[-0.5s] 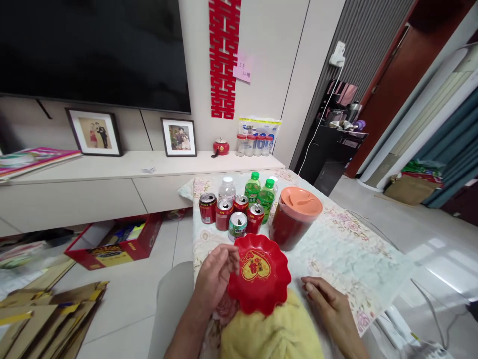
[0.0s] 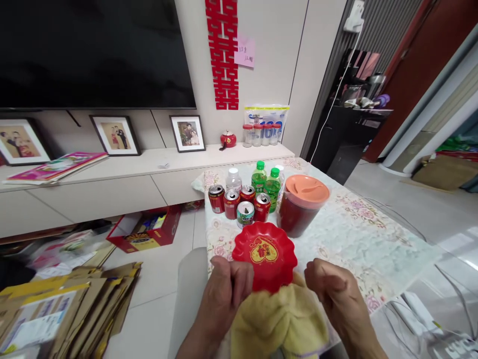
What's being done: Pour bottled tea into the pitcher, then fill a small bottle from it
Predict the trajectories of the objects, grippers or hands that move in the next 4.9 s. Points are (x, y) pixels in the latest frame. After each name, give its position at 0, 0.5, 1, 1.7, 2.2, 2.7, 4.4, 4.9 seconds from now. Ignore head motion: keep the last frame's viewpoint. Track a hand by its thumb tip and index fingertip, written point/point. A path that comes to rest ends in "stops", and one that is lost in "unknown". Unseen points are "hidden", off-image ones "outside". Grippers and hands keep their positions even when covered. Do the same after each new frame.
small clear plastic bottle: (281, 178) (281, 178) (281, 178) (281, 178) (281, 178) (280, 176) hidden (273, 243)
white bottle cap: (279, 168) (279, 168) (279, 168) (279, 168) hidden hidden hidden (279, 228)
left hand: (219, 253)/(236, 304) (235, 265)/(244, 308) (245, 263)/(250, 304) (261, 230)/(265, 228) (290, 162)/(286, 157) (288, 171)/(285, 166) unknown
right hand: (326, 271)/(320, 297) (307, 268)/(302, 296) (300, 269)/(298, 296) (330, 222)/(319, 228) (325, 223)/(319, 226) (323, 224)/(316, 227) (293, 237)/(288, 228) (274, 234)/(279, 233)

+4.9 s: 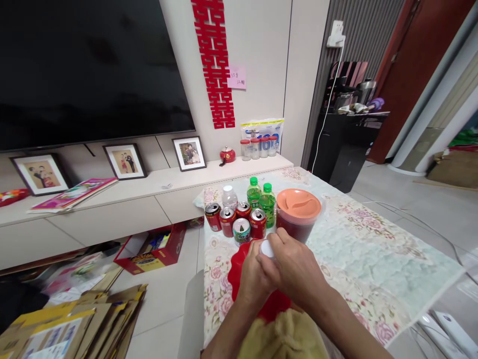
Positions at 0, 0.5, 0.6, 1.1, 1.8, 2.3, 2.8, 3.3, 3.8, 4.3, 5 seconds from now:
clear pitcher with orange lid: (297, 214) (297, 214) (297, 214) (297, 214) (297, 214) (295, 222) (308, 228) (299, 243) stops
white bottle cap: (267, 248) (300, 248) (312, 255) (313, 270) stops
right hand: (265, 254)/(270, 253) (297, 253)/(290, 239) (311, 254)/(302, 243) (316, 279)/(314, 271) (326, 204)/(319, 209) (317, 204)/(314, 199) (340, 206)/(350, 222) (331, 215)/(343, 227) (334, 217)/(341, 228) (334, 216)/(342, 228) (333, 216)/(345, 230)

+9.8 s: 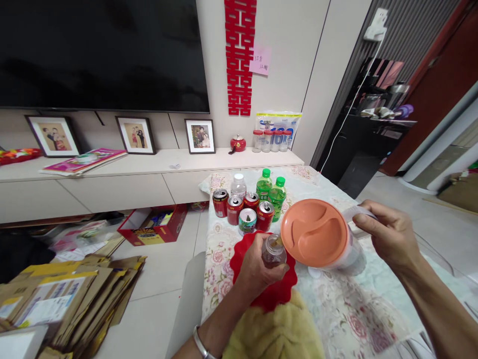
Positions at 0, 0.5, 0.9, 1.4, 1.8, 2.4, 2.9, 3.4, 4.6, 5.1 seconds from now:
clear pitcher with orange lid: (320, 236) (321, 236) (320, 236) (321, 236) (321, 235) (322, 235) (321, 236) (320, 235) (324, 220) (309, 214)
right hand: (351, 213)/(359, 225) (351, 212)/(358, 224) (349, 212)/(357, 222) (348, 214)/(357, 221) (347, 213)/(356, 221) (346, 212)/(358, 222) (343, 214)/(357, 222) (343, 214)/(356, 221) (358, 205)/(365, 226) (339, 203)/(336, 199)

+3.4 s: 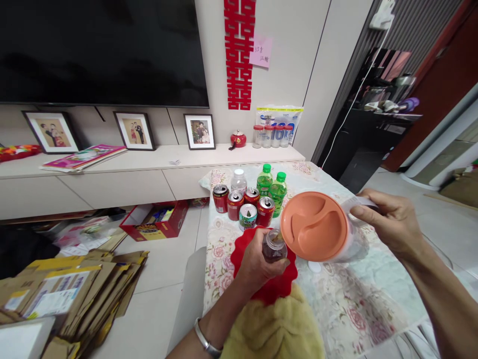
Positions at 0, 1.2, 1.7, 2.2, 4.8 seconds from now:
clear pitcher with orange lid: (321, 229) (326, 215) (310, 209) stops
white bottle cap: (315, 266) (315, 266) (315, 266) (315, 266) (280, 240)
right hand: (345, 209)/(358, 215) (360, 200)/(367, 221) (340, 198)/(337, 194) (351, 230)/(344, 231) (289, 247)/(286, 242)

